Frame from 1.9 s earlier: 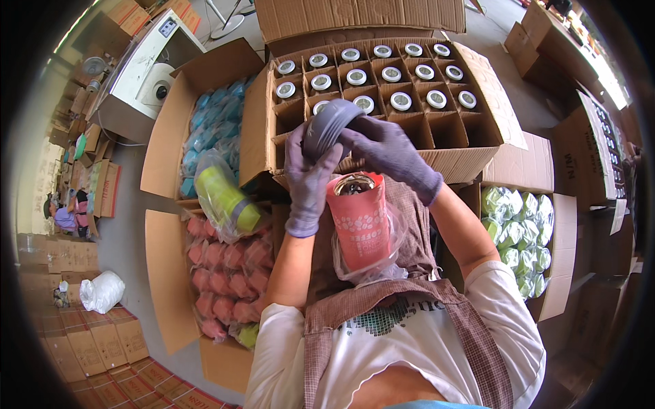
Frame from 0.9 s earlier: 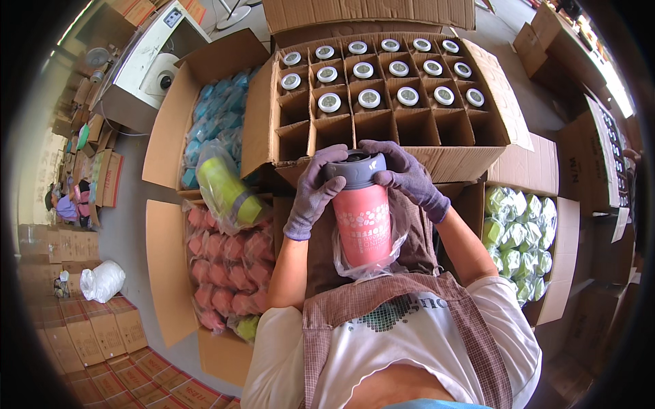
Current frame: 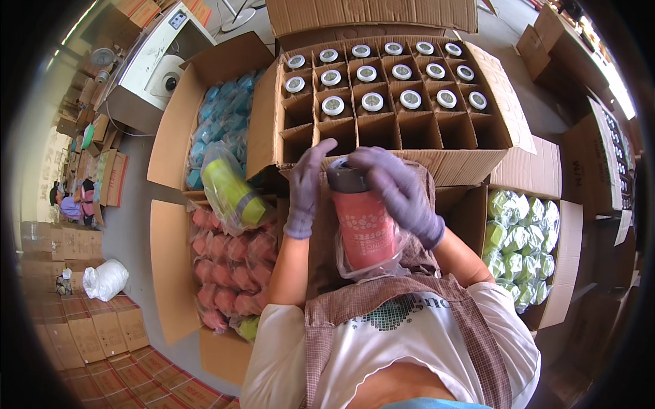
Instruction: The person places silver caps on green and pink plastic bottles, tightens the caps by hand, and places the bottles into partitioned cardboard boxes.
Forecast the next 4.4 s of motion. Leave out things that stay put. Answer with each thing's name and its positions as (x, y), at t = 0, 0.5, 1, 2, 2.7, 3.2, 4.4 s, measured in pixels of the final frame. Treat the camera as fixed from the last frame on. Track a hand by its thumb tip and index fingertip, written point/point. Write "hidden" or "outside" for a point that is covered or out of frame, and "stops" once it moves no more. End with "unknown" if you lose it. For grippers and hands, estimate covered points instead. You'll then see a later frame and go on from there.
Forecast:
pink flask body in plastic bag: (365, 227) (361, 226) (368, 223) (365, 221) (366, 216) (362, 219) (365, 247)
gray flask base cap: (349, 176) (349, 177) (363, 170) (361, 174) (362, 171) (350, 176) (357, 195)
left hand: (311, 151)/(329, 144) (320, 151)/(340, 143) (318, 149)/(326, 135) (325, 152)/(348, 143) (307, 142)/(319, 132) (345, 133)/(366, 143) (328, 183)/(346, 176)
right hand: (373, 174)/(362, 151) (371, 175)/(356, 153) (386, 148)/(369, 136) (374, 152)/(355, 135) (382, 146)/(367, 134) (356, 188)/(344, 173) (401, 259)/(396, 235)

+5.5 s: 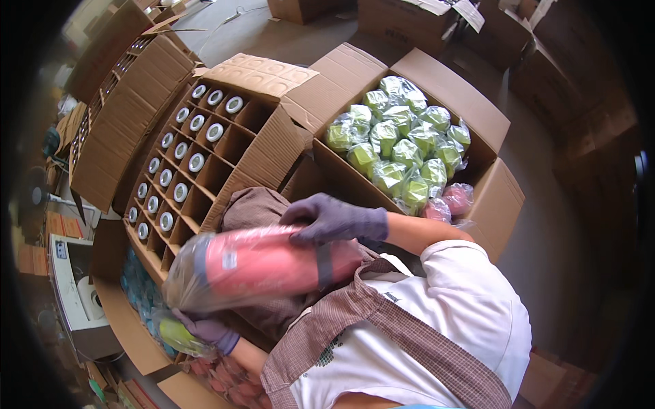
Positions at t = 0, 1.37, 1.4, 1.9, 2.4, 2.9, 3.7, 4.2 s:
green flask in plastic bag: (179, 335) (179, 335) (179, 335) (191, 329) outside outside outside outside
left hand: (174, 312)/(176, 292) (206, 299)/(210, 291) (202, 306)/(205, 299) (196, 341)/(196, 339) outside (307, 406)/(304, 407) outside (303, 407)/(307, 407)
right hand: (292, 242)/(283, 230) (426, 164)/(427, 155) (410, 158)/(410, 151) (202, 371)/(185, 361) (192, 276)/(190, 276) (235, 239)/(236, 237) (229, 228)/(234, 224) (226, 229)/(228, 227)

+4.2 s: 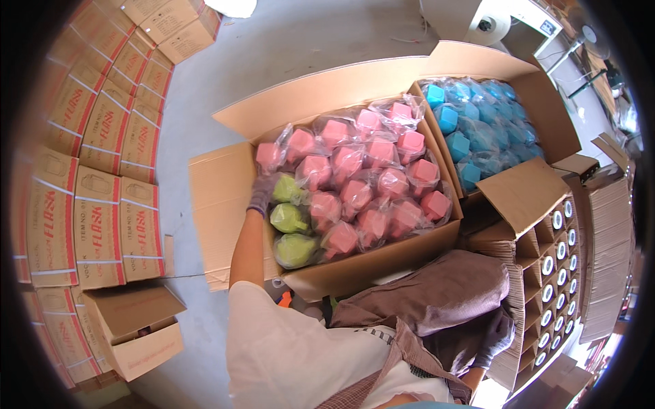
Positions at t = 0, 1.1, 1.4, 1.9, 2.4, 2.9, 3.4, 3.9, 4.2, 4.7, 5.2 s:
pink flask body in plastic bag: (269, 156) (263, 140) (314, 139) (479, 326) (479, 332) (489, 346) (485, 338) (478, 344) (479, 341) (489, 337) (489, 337)
gray flask base cap: hidden hidden hidden (512, 298) (513, 314) (516, 327) (518, 317) (519, 315) (518, 316) (527, 324) (527, 324)
left hand: (277, 175)/(273, 177) (254, 147)/(254, 142) (290, 175)/(289, 157) (486, 314)/(506, 287) (464, 306)/(462, 303) (529, 330)/(532, 318) (534, 303)/(530, 296) (540, 292)/(533, 315) (534, 288)/(533, 308) (547, 280)/(547, 285) (536, 329)/(548, 287)
right hand: (502, 315)/(501, 315) (502, 316)/(499, 322) (498, 297)/(489, 290) (473, 345)/(495, 327) (431, 386)/(431, 380) (524, 347)/(531, 328) (525, 343)/(542, 327) (519, 329)/(539, 315) (520, 331)/(540, 314) (524, 347)/(535, 336) (538, 335)/(541, 318)

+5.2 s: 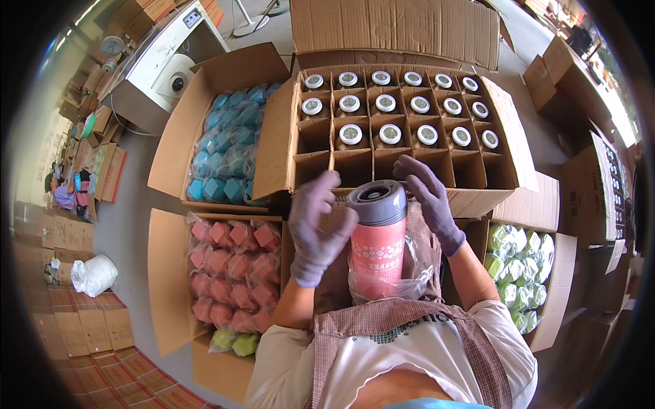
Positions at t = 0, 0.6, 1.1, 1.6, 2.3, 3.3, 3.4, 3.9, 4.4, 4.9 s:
gray flask base cap: (377, 201) (317, 189) (292, 165) (307, 157) (332, 181) (354, 161) (361, 175) (377, 207) (377, 212) (381, 205)
silver glass flask liner: (350, 134) (345, 134) (346, 128) (364, 157) (375, 218) (378, 217) (378, 217) hidden hidden hidden
left hand: (361, 216)/(329, 174) (305, 193)/(300, 180) (294, 170)/(318, 158) (340, 158)/(357, 144) (305, 177)/(321, 162) (348, 197)/(332, 148) (352, 201)/(340, 160) (368, 219)/(372, 197) (366, 219)/(375, 201) (348, 191)/(353, 172)
right hand: (411, 178)/(401, 158) (339, 138)/(340, 123) (333, 120)/(339, 107) (376, 175)/(387, 133) (369, 223)/(368, 210) (395, 166)/(381, 184) (416, 158)/(404, 157) (397, 206)/(382, 187) (395, 213)/(384, 194) (419, 189)/(411, 169)

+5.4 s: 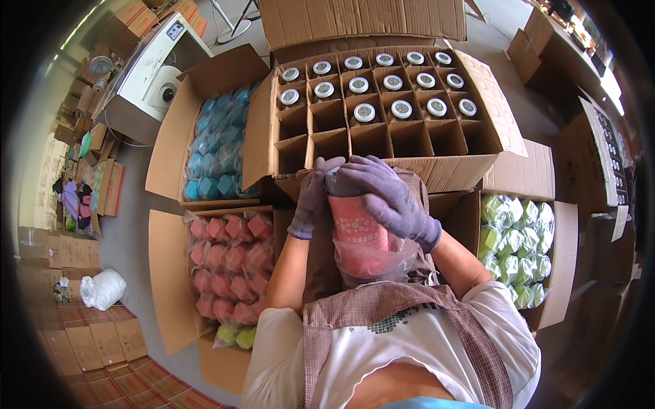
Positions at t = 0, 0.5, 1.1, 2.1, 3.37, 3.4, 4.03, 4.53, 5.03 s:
pink flask body in plastic bag: (359, 230) (365, 227) (368, 223) (363, 221) (375, 240) (374, 242) (372, 271) (308, 273) (490, 257)
gray flask base cap: (346, 182) (361, 180) (366, 176) (361, 177) (384, 193) (385, 194) (382, 214) (244, 244) (471, 170)
left hand: (317, 164)/(341, 159) (344, 165)/(351, 147) (335, 158)/(340, 144) (331, 152)/(347, 146) (359, 152)/(381, 156) (361, 152)/(383, 157) (388, 252)/(386, 202) (240, 231)/(239, 218) (343, 153)/(366, 151)
right hand: (365, 202)/(350, 171) (373, 170)/(365, 149) (382, 150)/(374, 134) (376, 173)/(364, 147) (379, 181)/(375, 172) (380, 181)/(379, 172) (418, 196)/(416, 186) (340, 253)/(340, 238) (497, 281)/(502, 263)

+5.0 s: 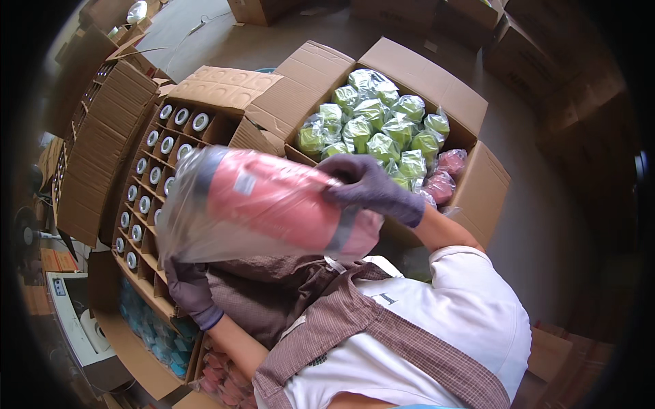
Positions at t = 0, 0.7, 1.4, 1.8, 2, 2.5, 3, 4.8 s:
pink flask body in plastic bag: (281, 202) (471, 143) (457, 144) stops
green flask in plastic bag: hidden (395, 203) (397, 193) (404, 190) (407, 181) (413, 172) (364, 170) (244, 292)
left hand: (163, 271)/(167, 254) (177, 261)/(187, 249) (175, 260)/(188, 248) (177, 294)/(185, 281) (181, 302)/(187, 289) (180, 309)/(184, 296) (188, 285)/(189, 266) (163, 288)/(177, 271)
right hand: (329, 196)/(318, 179) (445, 151)/(445, 150) (393, 213)/(388, 211) (394, 214)/(389, 210) (394, 213)/(383, 210) (396, 211)/(386, 207) (381, 162)/(367, 143) (178, 312)/(162, 289)

